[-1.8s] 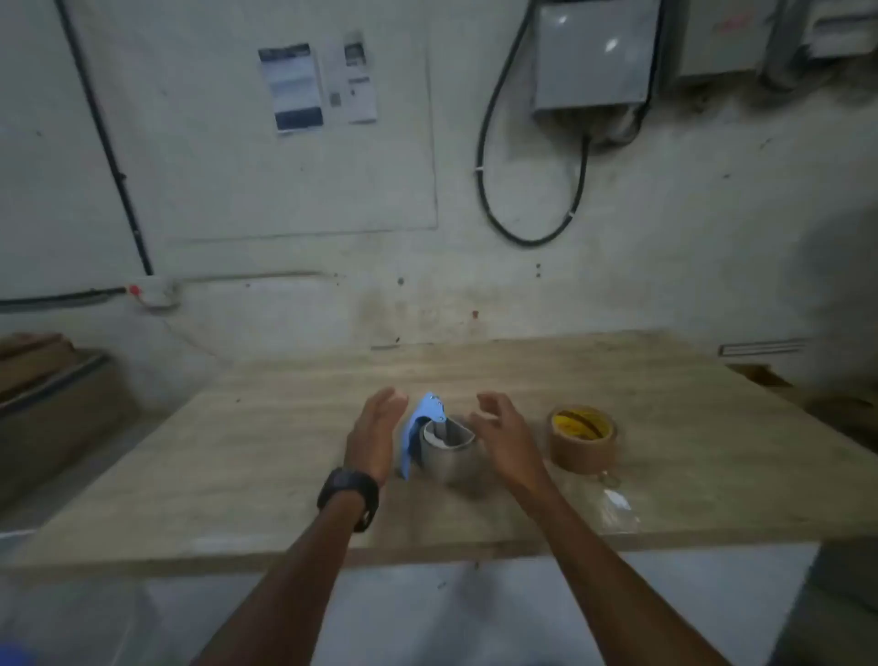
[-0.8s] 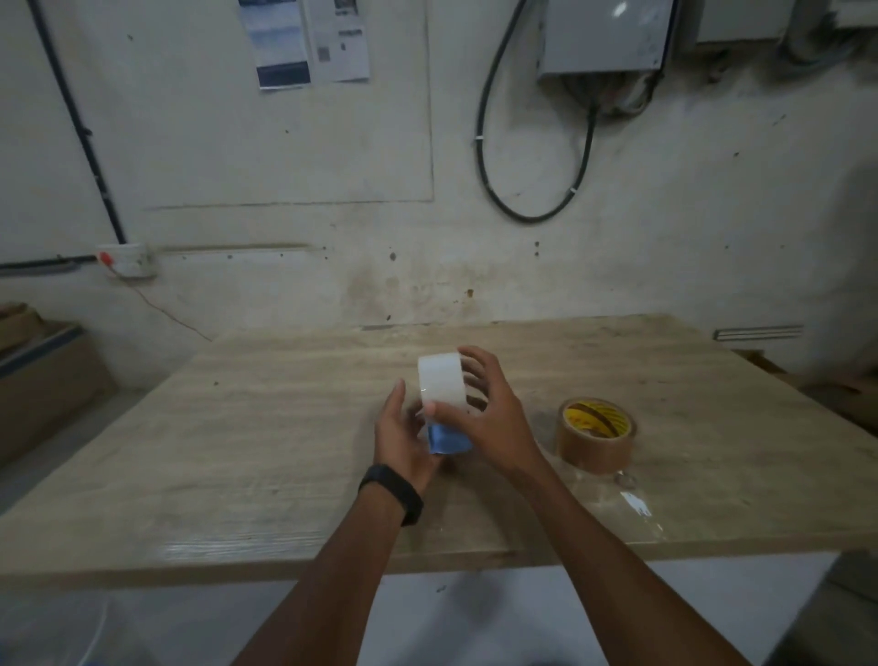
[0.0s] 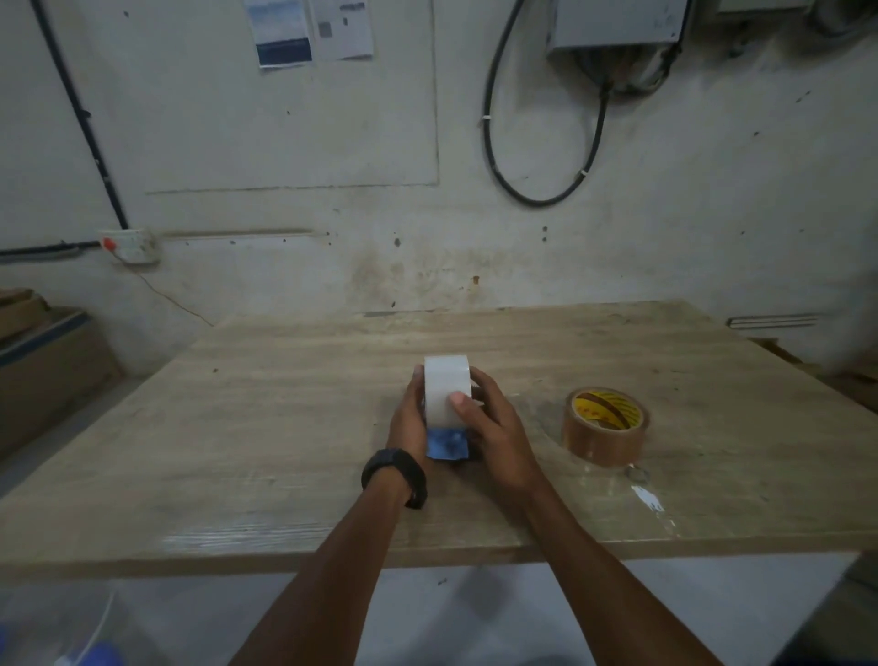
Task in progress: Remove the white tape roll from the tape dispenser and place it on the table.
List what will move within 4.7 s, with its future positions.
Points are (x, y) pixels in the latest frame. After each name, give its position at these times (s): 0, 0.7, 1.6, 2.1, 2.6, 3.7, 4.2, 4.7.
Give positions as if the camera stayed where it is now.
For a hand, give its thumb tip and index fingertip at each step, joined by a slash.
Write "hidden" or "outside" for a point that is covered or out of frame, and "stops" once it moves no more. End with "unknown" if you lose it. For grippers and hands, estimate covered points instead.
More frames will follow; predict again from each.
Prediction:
blue tape dispenser: (444, 433) (435, 429) (434, 427) (429, 410) stops
white tape roll: (447, 391) (455, 396) (455, 394) (484, 386) (498, 382) (577, 329) (632, 362) (645, 361)
left hand: (422, 374)/(449, 390) (429, 364)/(450, 383) (416, 372)/(453, 388) (401, 373)/(437, 382) (400, 375)/(433, 381) (404, 377)/(433, 380) (404, 378)/(442, 375) (429, 396)/(436, 382)
right hand: (449, 396)/(456, 367) (466, 380)/(464, 369) (458, 388)/(466, 367) (503, 372)/(491, 370) (511, 376)/(504, 369) (547, 335)/(594, 301) (603, 364)/(652, 339) (625, 364)/(661, 350)

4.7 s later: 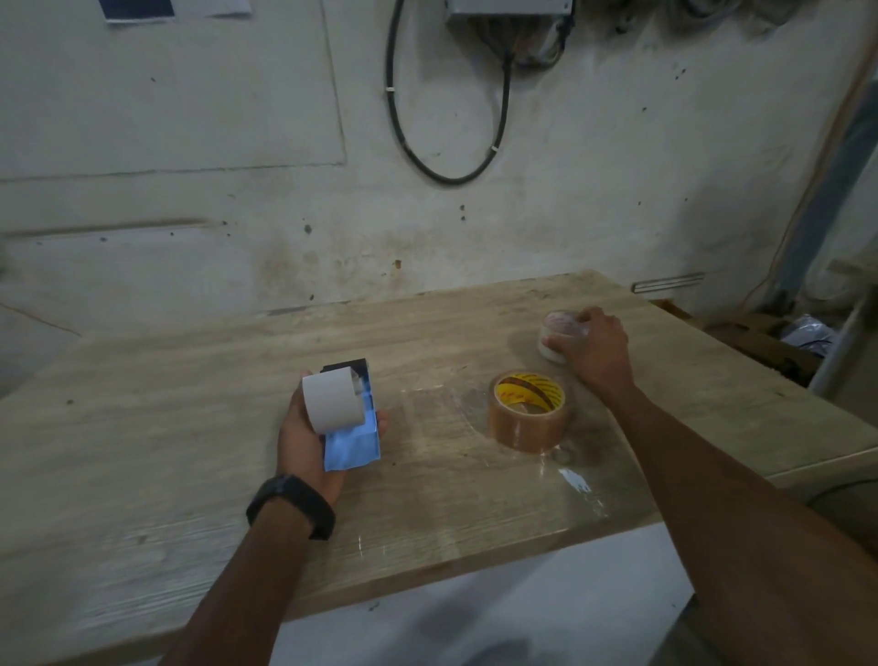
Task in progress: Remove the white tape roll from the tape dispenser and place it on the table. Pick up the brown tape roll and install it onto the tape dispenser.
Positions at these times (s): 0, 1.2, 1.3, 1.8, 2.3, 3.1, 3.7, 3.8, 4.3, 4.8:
blue tape dispenser: (344, 415) (344, 419) (344, 419) (343, 418) (344, 418) (343, 418) (343, 417) (344, 417) (345, 416) (359, 397)
brown tape roll: (528, 411) (527, 411) (528, 410) (519, 390) (525, 368) (497, 355) (500, 351) (507, 353) (483, 361) (415, 379)
left hand: (340, 401)/(344, 386) (309, 380)/(354, 387) (308, 380)/(352, 389) (310, 378)/(356, 385) (310, 379)/(353, 387) (311, 379)/(361, 383) (318, 367)/(359, 384) (311, 378)/(360, 386) (311, 381)/(354, 391) (334, 357)/(362, 368)
right hand: (545, 341)/(577, 323) (515, 423)/(509, 364) (520, 428)/(511, 365) (535, 379)/(515, 379) (551, 332)/(500, 360) (530, 337)/(493, 350) (513, 352)/(496, 349) (508, 360)/(498, 343) (495, 351)/(464, 350) (430, 362)/(410, 360)

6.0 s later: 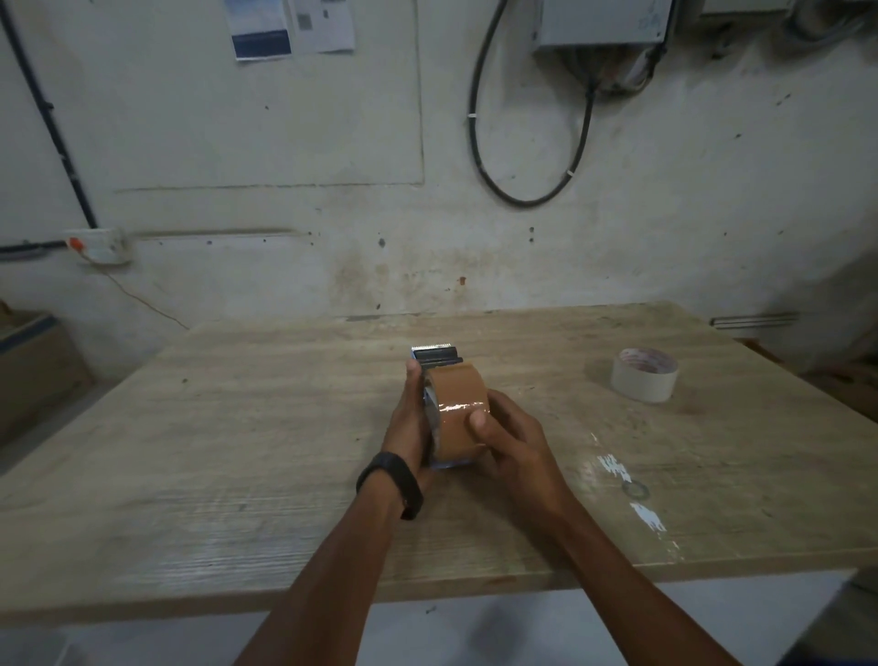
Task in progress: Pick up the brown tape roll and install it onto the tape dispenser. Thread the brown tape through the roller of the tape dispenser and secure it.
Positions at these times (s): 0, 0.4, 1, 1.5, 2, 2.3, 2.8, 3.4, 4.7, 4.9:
brown tape roll: (457, 411) (458, 414) (461, 416) (463, 423) (471, 424) (470, 429) (480, 430) (483, 427) (483, 427) (489, 431)
left hand: (412, 356)/(461, 384) (416, 363)/(470, 386) (423, 364)/(462, 388) (434, 367)/(466, 387) (444, 366)/(459, 379) (443, 366)/(468, 386) (446, 369)/(464, 385) (426, 370)/(464, 380) (429, 366)/(475, 384) (437, 367)/(476, 389)
right hand: (471, 411)/(460, 388) (501, 385)/(489, 363) (468, 365)/(461, 358) (466, 363)/(465, 367) (471, 348)/(470, 361) (479, 341)/(478, 353) (493, 341)/(489, 355) (480, 367)/(484, 383) (491, 372)/(481, 374) (495, 359)/(484, 373)

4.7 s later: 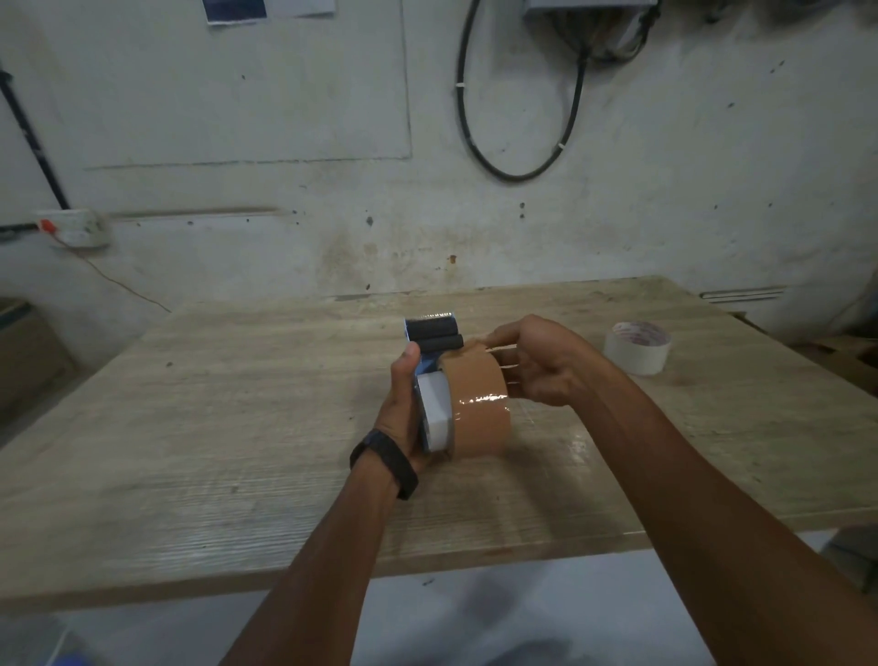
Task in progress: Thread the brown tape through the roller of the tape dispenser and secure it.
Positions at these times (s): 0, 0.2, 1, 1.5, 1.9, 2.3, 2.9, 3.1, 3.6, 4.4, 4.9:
blue tape dispenser: (434, 380) (438, 382) (443, 385) (444, 384) (444, 385) (453, 387) (451, 387) (447, 386) (452, 389) (460, 394) (458, 394)
brown tape roll: (477, 402) (484, 407) (488, 412) (490, 413) (492, 414) (499, 419) (500, 419) (496, 416) (507, 417) (519, 425) (518, 425)
left hand: (422, 342)/(468, 360) (430, 343)/(469, 365) (434, 349)/(465, 362) (437, 350)/(466, 363) (436, 352)/(467, 366) (445, 352)/(467, 369) (442, 350)/(462, 366) (439, 351)/(465, 365) (444, 352)/(469, 371) (460, 362)/(472, 372) (450, 352)/(476, 366)
right hand: (484, 347)/(474, 350) (489, 333)/(478, 348) (480, 344)/(478, 343) (478, 330)/(477, 333) (480, 344)/(477, 338) (492, 342)/(480, 337) (481, 336)/(480, 337) (478, 333)/(476, 335) (477, 329)/(478, 333) (488, 328)/(475, 333) (491, 333)/(472, 332)

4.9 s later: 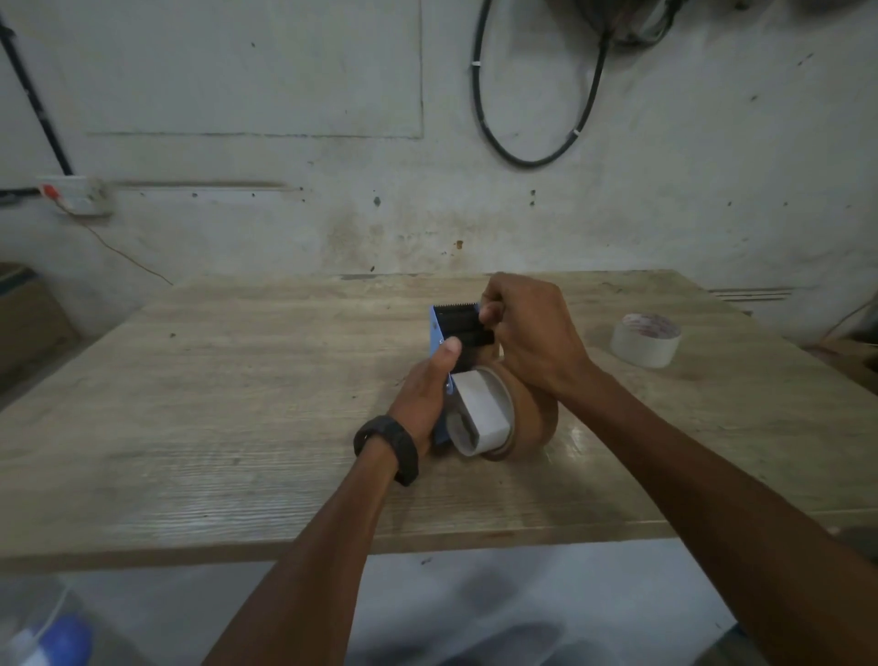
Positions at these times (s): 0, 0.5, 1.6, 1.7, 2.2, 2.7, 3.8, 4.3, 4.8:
blue tape dispenser: (465, 376) (450, 367) (443, 367) (443, 366) (448, 368) (454, 372) (448, 373) (440, 371) (428, 364)
brown tape roll: (525, 411) (504, 398) (498, 397) (496, 398) (500, 401) (511, 406) (505, 409) (496, 398) (473, 388)
left hand: (460, 333)/(485, 350) (440, 326)/(466, 342) (438, 322)/(463, 347) (437, 322)/(462, 344) (443, 325)/(465, 350) (454, 330)/(467, 356) (441, 325)/(469, 334) (440, 325)/(466, 333) (421, 321)/(449, 326)
right hand: (502, 317)/(483, 314) (481, 297)/(481, 306) (500, 323)/(478, 316) (496, 308)/(482, 312) (480, 315)/(473, 313) (483, 334)/(477, 322) (476, 319)/(464, 312) (460, 303)/(455, 298) (490, 347)/(476, 381)

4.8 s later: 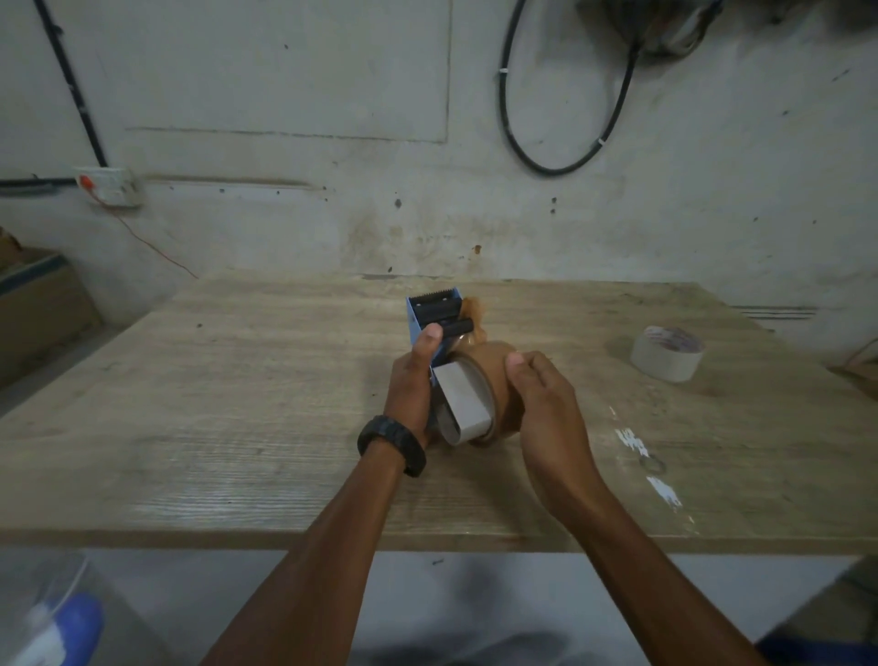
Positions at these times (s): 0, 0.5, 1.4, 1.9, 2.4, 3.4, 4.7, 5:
blue tape dispenser: (451, 365) (446, 365) (451, 373) (444, 369) (446, 368) (461, 372) (461, 380) (463, 381)
brown tape roll: (495, 391) (494, 396) (502, 402) (494, 401) (492, 403) (515, 409) (510, 417) (512, 419)
left hand: (447, 323)/(473, 329) (453, 319)/(474, 322) (455, 324)/(477, 335) (452, 328)/(473, 333) (447, 328)/(476, 346) (464, 336)/(470, 357) (467, 333)/(491, 341) (471, 332)/(492, 352)
right hand: (514, 352)/(498, 385) (485, 317)/(494, 313) (488, 314)/(483, 305) (485, 294)/(476, 298) (505, 305)/(486, 302) (491, 332)/(495, 328) (514, 338)/(505, 322) (502, 323)/(492, 318)

